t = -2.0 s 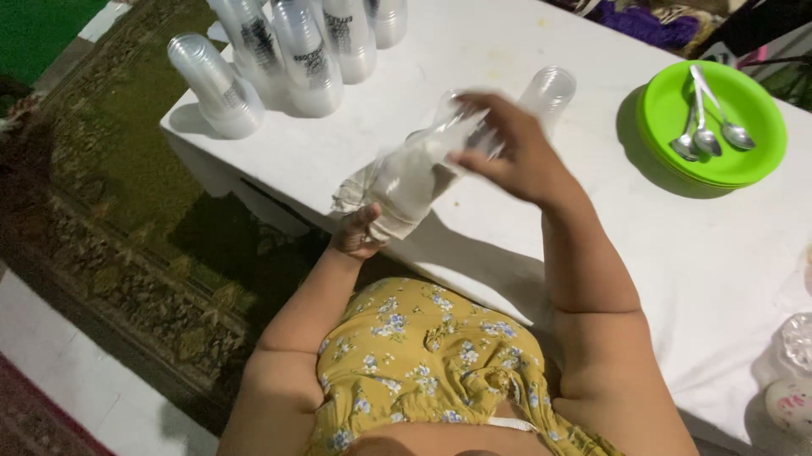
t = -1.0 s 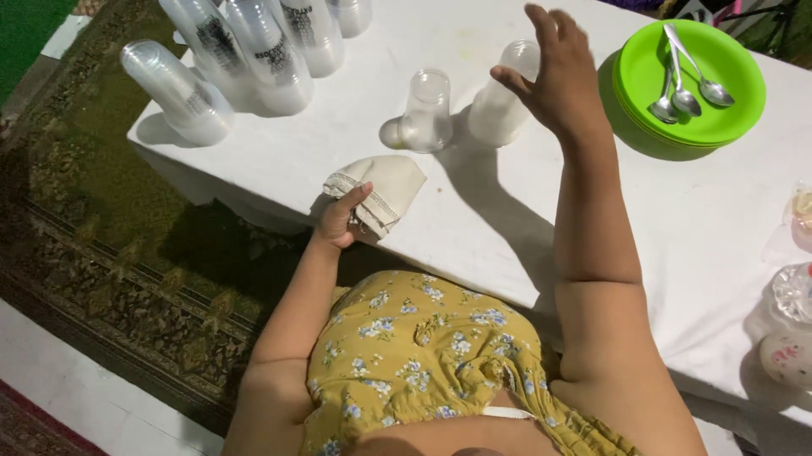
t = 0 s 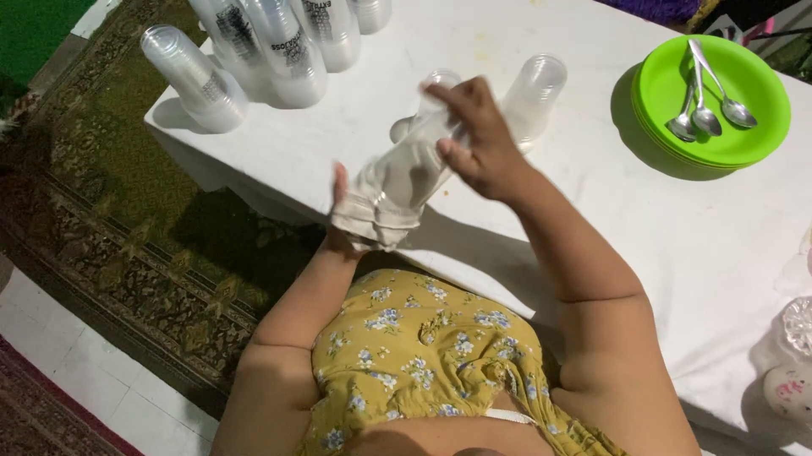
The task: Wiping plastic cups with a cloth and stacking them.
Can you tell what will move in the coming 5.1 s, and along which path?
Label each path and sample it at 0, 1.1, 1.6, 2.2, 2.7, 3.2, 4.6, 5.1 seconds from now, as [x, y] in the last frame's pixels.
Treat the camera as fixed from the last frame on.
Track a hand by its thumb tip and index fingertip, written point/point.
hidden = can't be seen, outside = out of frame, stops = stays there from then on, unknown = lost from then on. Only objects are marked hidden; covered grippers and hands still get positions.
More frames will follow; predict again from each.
cream wiping cloth: [387, 196] [390, 205] [394, 207] [397, 207] [381, 187] [359, 162] [372, 196] [379, 206]
clear plastic cup: [421, 155] [398, 192] [402, 188] [406, 194] [446, 99] [436, 105] stops
clear plastic cup: [533, 94] [533, 94] [533, 94] [533, 94] [533, 94] [533, 94] [370, 186] [383, 192]
left hand: [308, 166]/[393, 136] [384, 248]/[403, 182] [422, 259]/[413, 188] [421, 243]/[404, 192] [348, 182]/[361, 169] [330, 159]/[353, 145] [403, 217]/[405, 220] [403, 250]/[389, 183]
right hand: [440, 138]/[428, 89] [410, 159]/[408, 142] [409, 156]/[413, 138] [405, 159]/[418, 141] [435, 111]/[464, 48] [428, 115]/[438, 59] [390, 148]/[370, 126] [393, 162]/[385, 143]

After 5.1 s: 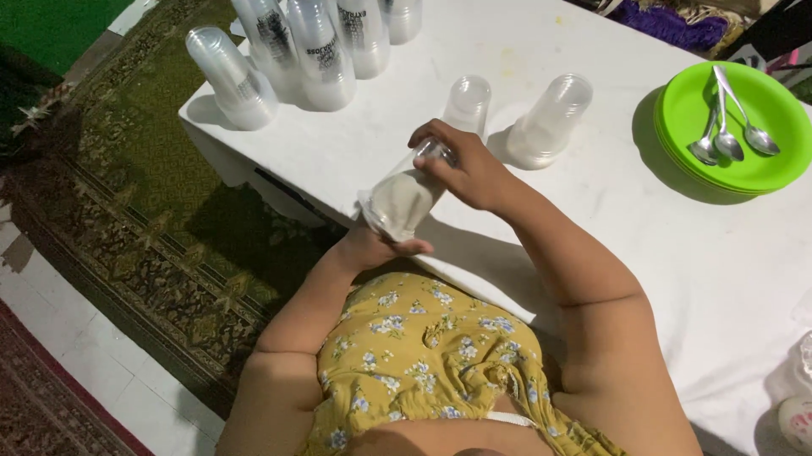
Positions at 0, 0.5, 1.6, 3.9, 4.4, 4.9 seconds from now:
cream wiping cloth: [401, 205] [401, 206] [404, 200] [401, 177] stops
clear plastic cup: [409, 190] [414, 191] [413, 186] [466, 108] stops
left hand: [421, 250]/[412, 184] [423, 255]/[421, 181] [418, 245]/[416, 184] [376, 148]/[391, 151] [377, 153]/[393, 154] [375, 156]/[397, 153]

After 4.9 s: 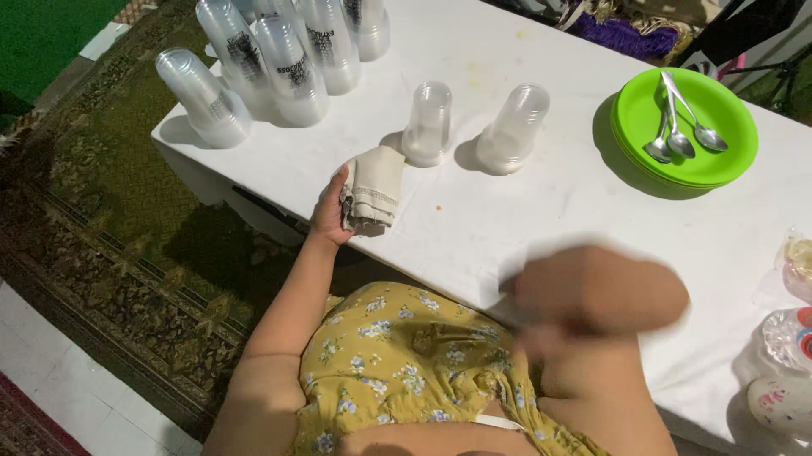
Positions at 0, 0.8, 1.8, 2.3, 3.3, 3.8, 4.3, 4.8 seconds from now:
cream wiping cloth: [373, 189] [373, 188] [382, 207] [397, 202] [349, 184] [346, 180] [350, 180] [359, 174]
clear plastic cup: [515, 124] [530, 108] [395, 189] [405, 188] [377, 149] [415, 118] [425, 118] [425, 118]
clear plastic cup: hidden hidden [506, 125] [506, 125] [506, 125] [506, 125] [506, 125] [520, 109]
left hand: [345, 167]/[367, 163] [344, 173]/[365, 165] [380, 221]/[412, 162] [419, 250]/[415, 191] [299, 142]/[331, 155] [297, 155]/[336, 155] [302, 156]/[344, 154] [324, 153]/[351, 150]
right hand: [498, 323]/[526, 251] [533, 103]/[547, 55] [400, 172]/[395, 139] [413, 178]/[407, 139] [388, 181]/[403, 118] [410, 120]/[420, 62] [487, 113]/[519, 59] [519, 96]/[542, 64]

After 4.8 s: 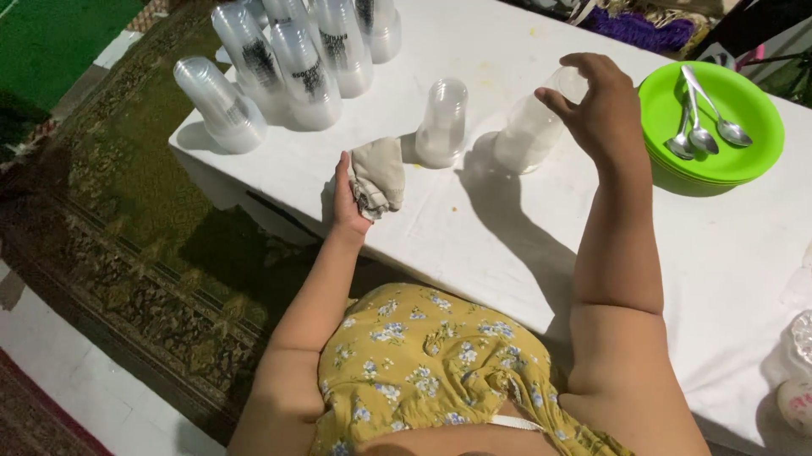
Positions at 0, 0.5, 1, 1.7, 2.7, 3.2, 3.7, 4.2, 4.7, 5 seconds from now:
cream wiping cloth: [378, 176] [386, 175] [426, 205] [398, 221] [380, 184] [376, 187] [368, 182] [377, 183] [393, 213] [401, 216]
clear plastic cup: [546, 109] [547, 111] [442, 184] [412, 212] [454, 111] [447, 119] stops
clear plastic cup: hidden hidden [551, 133] [551, 133] hidden hidden [534, 121] [503, 111] [400, 202] [408, 206]
left hand: [344, 156]/[370, 153] [364, 166]/[377, 161] [430, 214]/[438, 197] [393, 240]/[420, 181] [357, 154]/[362, 163] [346, 167]/[364, 161] [318, 171]/[357, 155] [321, 177]/[368, 159] [439, 246]/[419, 210] [415, 233]/[429, 199]
right hand: [541, 96]/[566, 64] [561, 80]/[570, 60] [475, 138]/[459, 130] [422, 210]/[422, 166] [457, 137]/[492, 72] [465, 121]/[492, 47] [534, 125]/[555, 74] [494, 141]/[521, 65] [396, 186]/[412, 157] [404, 205]/[407, 162]

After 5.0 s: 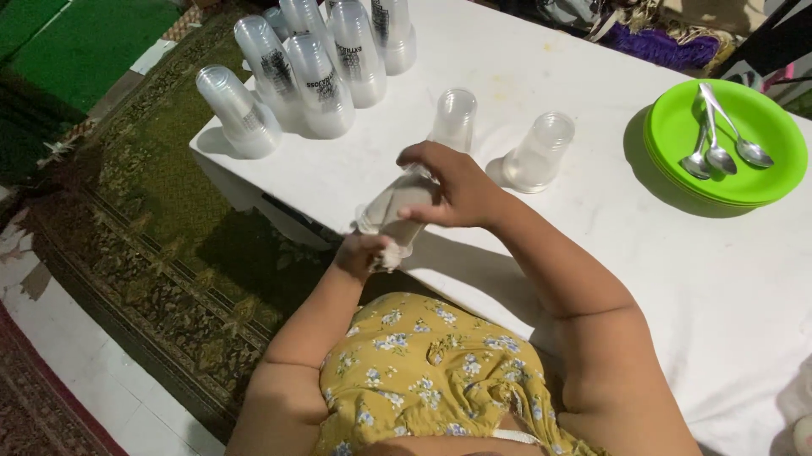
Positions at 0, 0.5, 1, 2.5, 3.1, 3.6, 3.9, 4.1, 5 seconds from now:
cream wiping cloth: [397, 218] [404, 217] [389, 198] [390, 197] [386, 210] [380, 210] [366, 201] [371, 212] [391, 243]
clear plastic cup: [401, 208] [408, 201] [470, 71] [437, 117] stops
clear plastic cup: [542, 149] [542, 149] hidden [550, 98] [408, 163] [477, 99] [545, 125] [507, 144] [507, 144]
clear plastic cup: hidden hidden hidden [546, 106] [406, 174] [404, 174] [387, 167] [400, 181] [392, 233]
left hand: [410, 236]/[426, 203] [417, 203]/[404, 217] [353, 172]/[387, 170] [357, 174]/[391, 171] [391, 202]/[387, 184] [387, 199]/[384, 192] [367, 207]/[363, 189] [381, 203]/[372, 201] [422, 290]/[409, 211]
right hand: [399, 207]/[404, 165] [411, 196]/[416, 152] [451, 104]/[493, 42] [549, 105]/[572, 56] [425, 156]/[428, 121] [515, 84]/[526, 49] [549, 108]/[579, 60] [486, 164]/[493, 84] [396, 199]/[399, 192]

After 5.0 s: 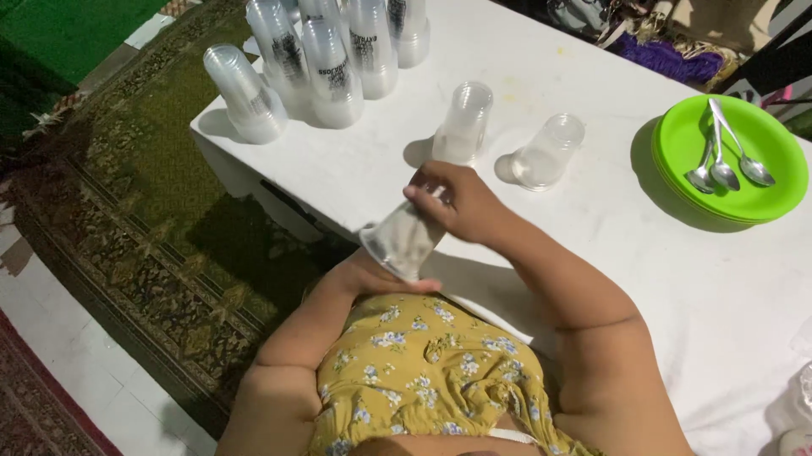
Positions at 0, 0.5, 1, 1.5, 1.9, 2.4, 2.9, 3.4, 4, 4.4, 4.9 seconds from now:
cream wiping cloth: [402, 241] [386, 209] [374, 181] [374, 185] [376, 186] [380, 184] [401, 206] [401, 215] [386, 204] [396, 209] [394, 219]
clear plastic cup: [549, 151] [549, 151] [549, 151] [549, 151] [545, 126] [550, 136] [485, 157] [449, 169] [556, 140] stops
clear plastic cup: [406, 231] [407, 193] [514, 52] [462, 110] stops
clear plastic cup: hidden hidden hidden hidden hidden hidden [470, 168] [438, 180] [407, 173] [442, 180] [399, 209]
left hand: [431, 290]/[422, 209] [373, 203]/[393, 182] [366, 174]/[368, 166] [374, 183]/[372, 170] [374, 192]/[376, 176] [360, 182]/[375, 176] [395, 190]/[402, 179] [407, 213]/[400, 185] [382, 205]/[375, 186] [384, 207]/[394, 179] [395, 257]/[410, 205]
right hand: [412, 197]/[413, 189] [415, 202]/[415, 149] [502, 78]/[552, 18] [522, 150]/[539, 93] [547, 142]/[556, 101] [548, 140]/[557, 98] [498, 180]/[496, 125] [470, 173]/[471, 127] [554, 144]/[577, 93] [462, 219]/[443, 125] [402, 213]/[401, 161]

